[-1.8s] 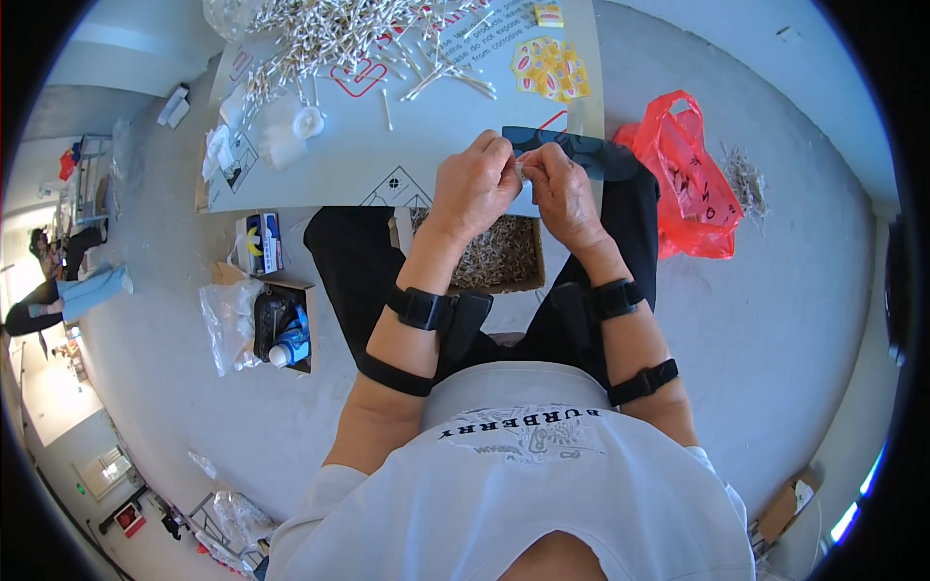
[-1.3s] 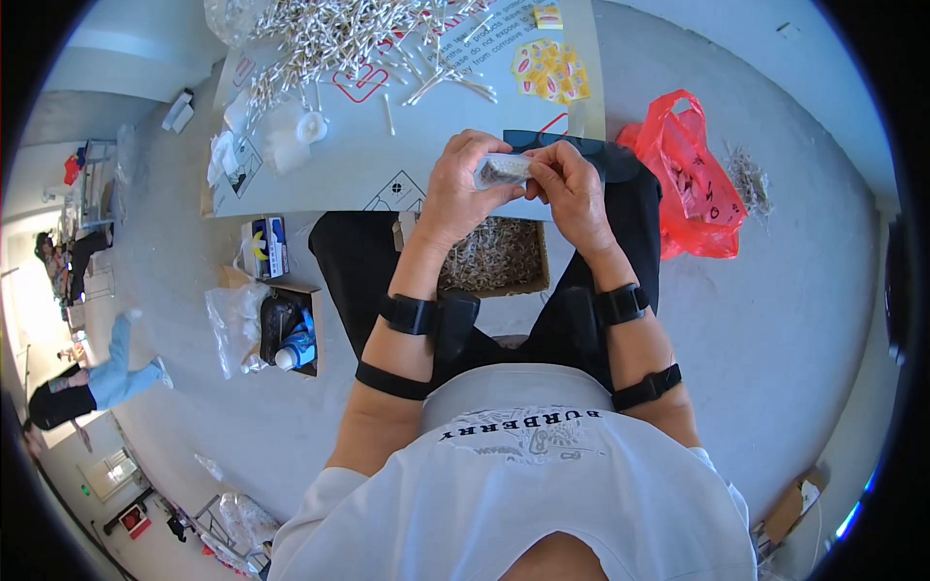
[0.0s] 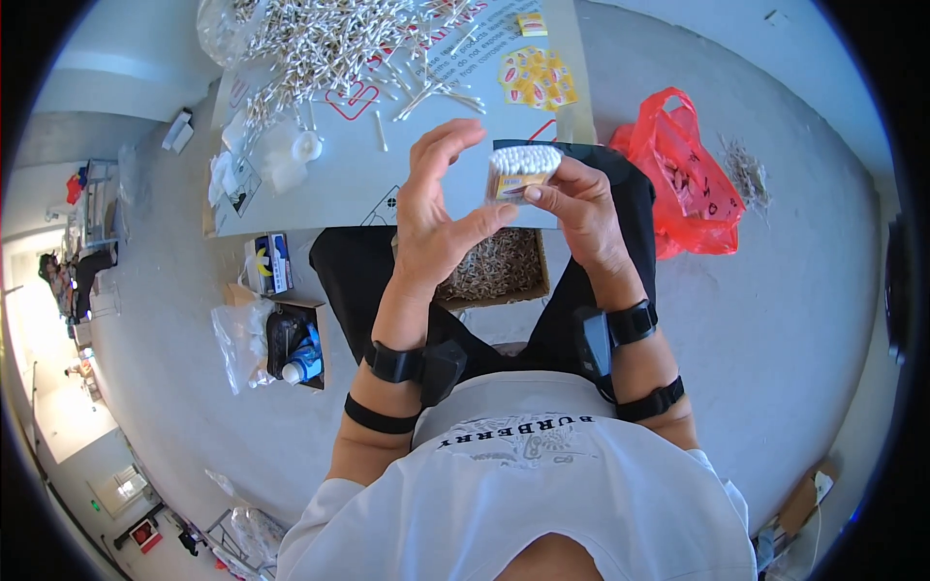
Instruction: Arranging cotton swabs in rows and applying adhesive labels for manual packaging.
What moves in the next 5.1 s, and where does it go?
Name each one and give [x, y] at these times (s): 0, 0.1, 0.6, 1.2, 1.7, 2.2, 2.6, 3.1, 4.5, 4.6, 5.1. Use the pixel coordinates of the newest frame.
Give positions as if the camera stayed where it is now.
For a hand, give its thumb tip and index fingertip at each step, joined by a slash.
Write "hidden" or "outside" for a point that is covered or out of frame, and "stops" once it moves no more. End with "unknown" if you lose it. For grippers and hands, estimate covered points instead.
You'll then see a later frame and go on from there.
clear zip bag filled with cotton swabs: [523, 171] [518, 178] [509, 191] [506, 187] [511, 182] [505, 186] [521, 189] [511, 178] [536, 178] [538, 173] [542, 171]
left hand: [520, 219]/[490, 142] [529, 212]/[502, 144] [545, 212]/[528, 174] [533, 209]/[517, 165] [516, 206]/[503, 170] [528, 205]/[520, 170] [488, 203]/[521, 170] [513, 192]/[512, 164] [518, 180]/[514, 167] [523, 188]/[518, 174] [534, 190]/[533, 171]
right hand: [524, 191]/[514, 162] [520, 198]/[512, 162] [513, 210]/[508, 173] [510, 205]/[505, 173] [510, 200]/[508, 171] [510, 207]/[507, 178] [530, 171]/[526, 157] [529, 185]/[520, 163] [546, 172]/[544, 174] [549, 169]/[547, 173] [546, 181]/[551, 181]

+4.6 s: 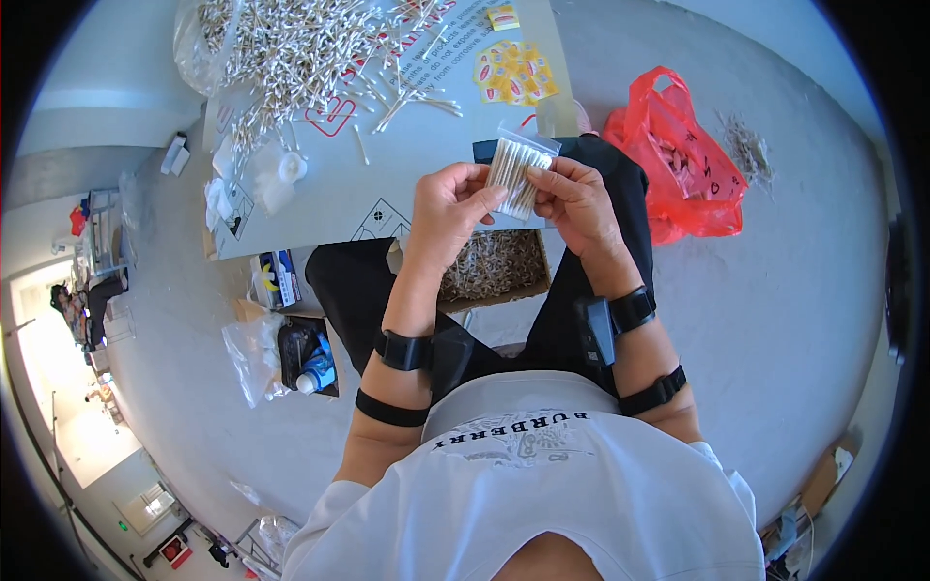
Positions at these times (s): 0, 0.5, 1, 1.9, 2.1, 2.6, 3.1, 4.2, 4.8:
clear zip bag filled with cotton swabs: [519, 174] [521, 172] [522, 172] [708, 142] [703, 157] hidden hidden hidden hidden
left hand: [504, 192]/[499, 177] [515, 193]/[513, 173] [516, 198]/[513, 176] [492, 205]/[490, 195] [489, 202]/[486, 194] [341, 184]/[342, 187] [294, 167]/[296, 168] [295, 172]/[298, 175] [259, 173]/[257, 173]
right hand: [529, 169]/[528, 173] [527, 181]/[532, 181] [525, 194]/[532, 182] [699, 155]/[709, 144] [719, 170]/[722, 164] [544, 170]/[540, 165] [483, 191]/[483, 191] [506, 171]/[502, 169] [505, 161]/[502, 163]

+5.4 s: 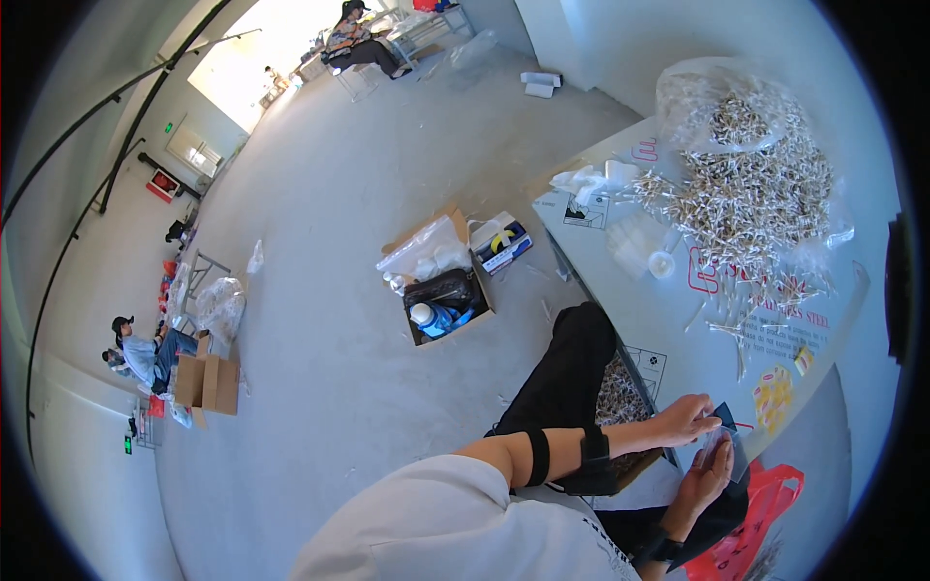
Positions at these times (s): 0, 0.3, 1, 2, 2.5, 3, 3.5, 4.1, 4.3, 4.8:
empty clear zip bag: [719, 444] [717, 457] [716, 459] [723, 489] [750, 492] [744, 489] [747, 489] [744, 489] stops
left hand: [713, 430]/[707, 427] [713, 447]/[703, 456] [710, 458]/[702, 454] [726, 467]/[731, 469] [758, 478]/[759, 478] [750, 471]/[753, 471] [752, 471]/[753, 472] [749, 471]/[752, 472] stops
right hand: [729, 446]/[727, 433] [730, 459]/[729, 445] [718, 460]/[710, 461] [722, 481]/[713, 486] [740, 495]/[736, 493] [733, 490]/[729, 488] stops

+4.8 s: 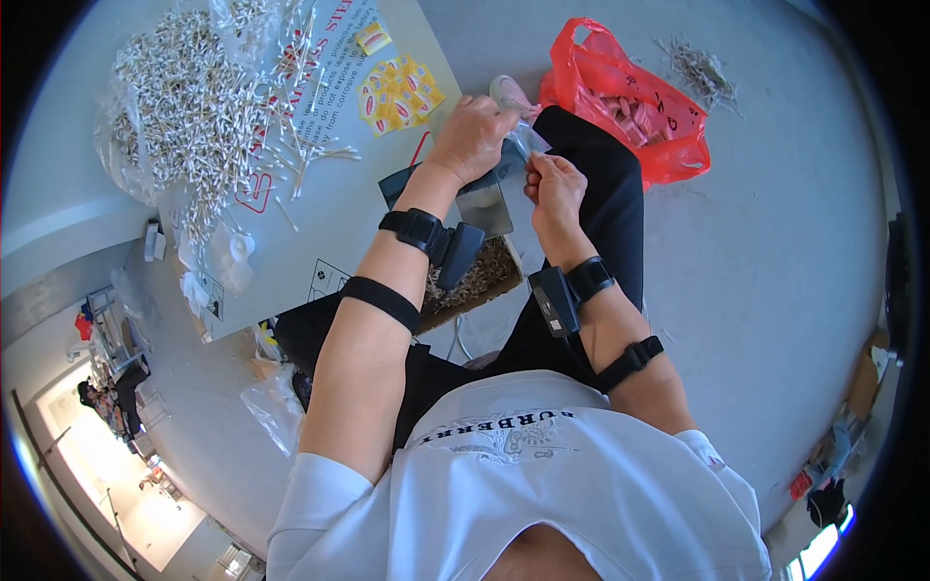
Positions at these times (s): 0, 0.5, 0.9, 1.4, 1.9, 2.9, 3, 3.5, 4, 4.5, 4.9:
empty clear zip bag: [527, 142] [534, 136] [532, 138] [496, 155] [468, 170] [506, 156] stops
dark translucent plastic strip: [439, 179] [439, 179] [439, 179] [439, 179] [462, 171] [438, 177] stops
small bunch of cotton swabs: hidden hidden hidden hidden hidden [366, 176] [376, 200] [382, 194] [390, 187] [384, 188] [381, 191]
left hand: [503, 126]/[507, 126] [508, 123]/[505, 121] [501, 124]/[494, 123] [459, 141]/[462, 139] [429, 146]/[426, 142] [329, 204]/[324, 206] [337, 201]/[332, 201] [313, 215]/[299, 210] [359, 177]/[354, 168] [357, 196]/[346, 177] [358, 194]/[349, 178]
right hand: [535, 151]/[532, 157] [533, 157]/[531, 162] [523, 165]/[523, 171] [483, 191]/[482, 200] [458, 210]/[457, 227] [387, 162]/[383, 159] [397, 184]/[391, 181] [410, 199]/[392, 166] [413, 199]/[404, 186] [412, 201]/[399, 183] [403, 193]/[397, 167]

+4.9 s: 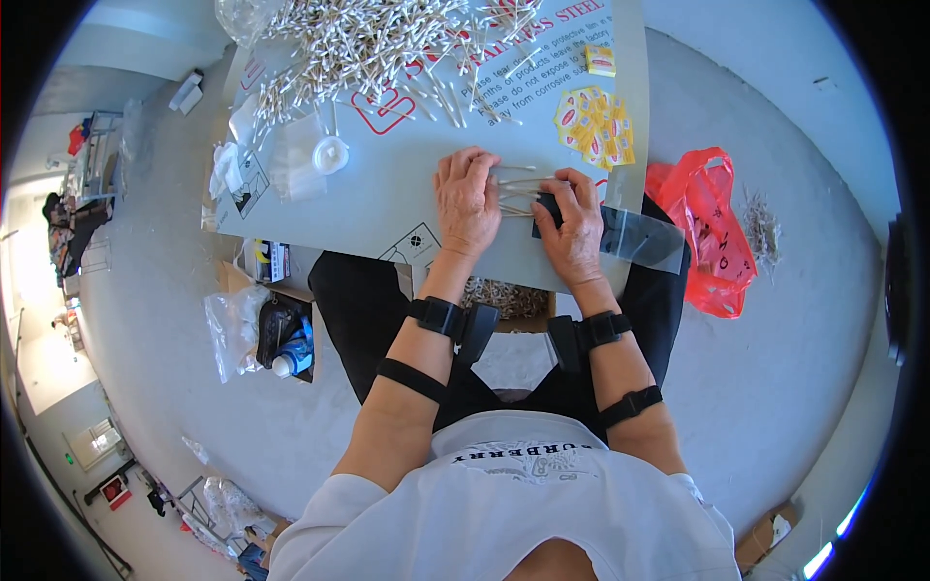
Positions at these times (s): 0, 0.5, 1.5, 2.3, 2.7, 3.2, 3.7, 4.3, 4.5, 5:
small bunch of cotton swabs: [519, 193] [524, 201] [520, 207] [517, 209] [517, 209] [522, 203] [533, 199] [545, 199] [535, 189] [533, 198]
left hand: [490, 180]/[496, 161] [498, 187]/[504, 173] [486, 148]/[474, 143] [451, 165]/[440, 165] [454, 173]/[446, 171] [493, 170]/[494, 165] [522, 208]/[518, 167] [545, 230]/[549, 170] [545, 207]/[521, 144] [540, 216]/[529, 156]
right hand: [538, 209]/[550, 184] [536, 215]/[548, 195] [539, 190]/[542, 163] [537, 190]/[544, 177] [536, 188]/[545, 180] [554, 163]/[556, 147] [565, 152]/[562, 139] [571, 173]/[577, 160] [565, 174]/[569, 171] [557, 171]/[547, 164]

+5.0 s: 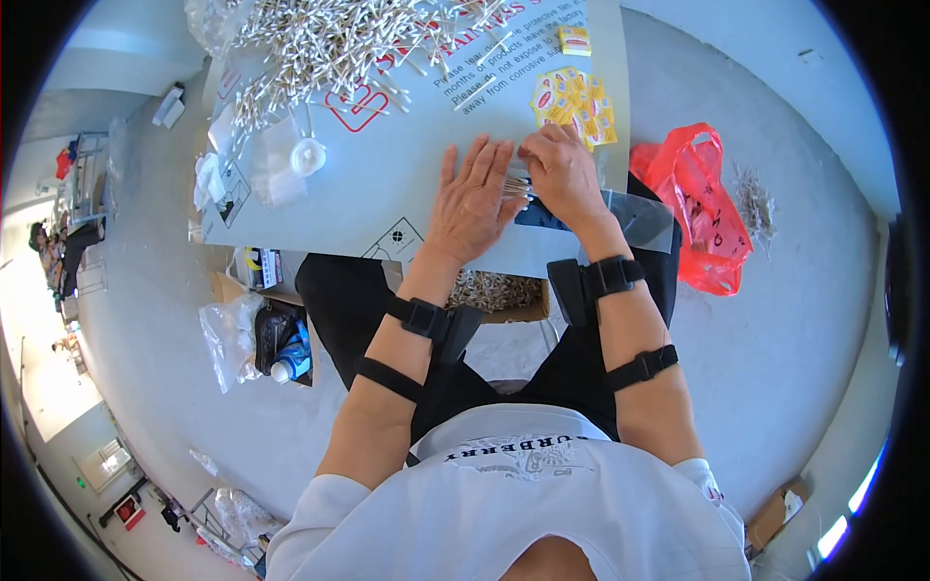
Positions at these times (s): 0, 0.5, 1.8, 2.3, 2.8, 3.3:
small bunch of cotton swabs: [516, 186] [534, 172] [527, 187] stops
left hand: [524, 204]/[509, 143] [549, 217]/[528, 148] [518, 205]/[506, 147] [535, 233]/[521, 161] [524, 235]/[509, 157] [526, 217]/[521, 154]
right hand: [538, 156]/[528, 150] [573, 166]/[565, 146] [549, 203]/[549, 193] [543, 215]/[545, 213] [545, 213]/[548, 209] [573, 175]/[570, 153]

